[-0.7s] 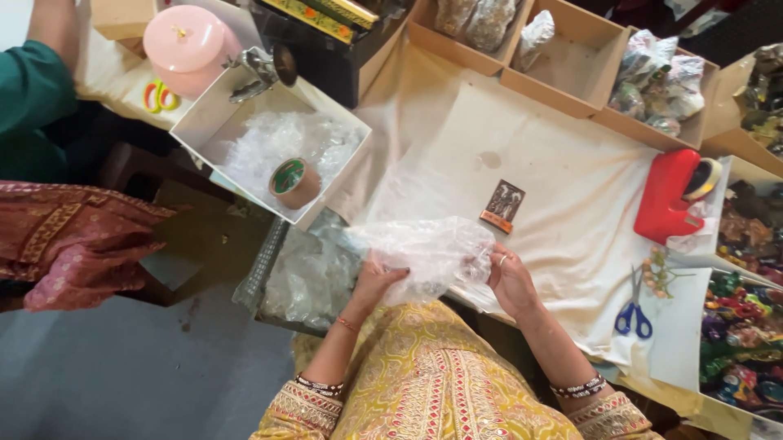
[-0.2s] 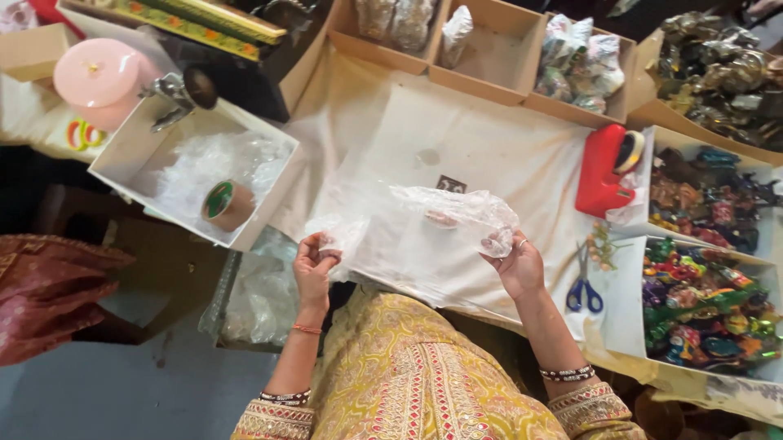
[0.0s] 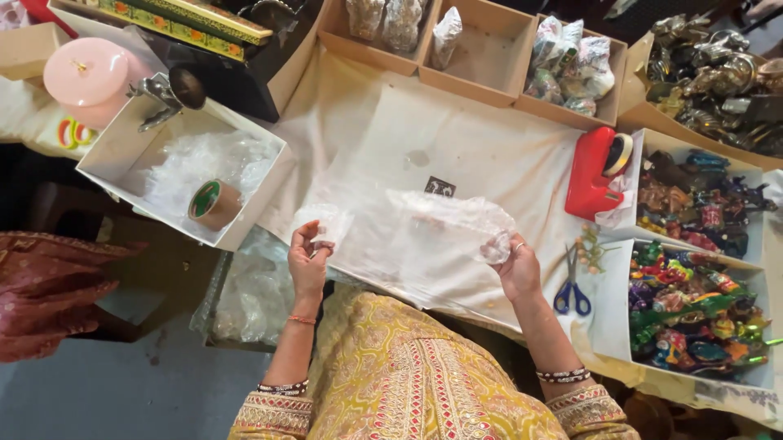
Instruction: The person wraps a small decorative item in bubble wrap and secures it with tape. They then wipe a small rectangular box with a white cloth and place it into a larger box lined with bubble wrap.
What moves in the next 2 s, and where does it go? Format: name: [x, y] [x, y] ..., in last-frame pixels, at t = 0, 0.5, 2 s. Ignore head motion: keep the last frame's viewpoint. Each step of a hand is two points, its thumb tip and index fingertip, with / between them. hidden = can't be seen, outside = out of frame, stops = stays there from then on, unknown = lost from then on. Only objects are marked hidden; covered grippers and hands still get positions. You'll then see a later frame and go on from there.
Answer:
clear plastic wrap sheet: [410, 235] [402, 263] [455, 255]
left hand: [329, 247]/[318, 225] [340, 279]/[328, 260] [260, 306]/[229, 314]
right hand: [510, 241]/[499, 229] [471, 254]/[465, 252] [491, 239]/[495, 230]

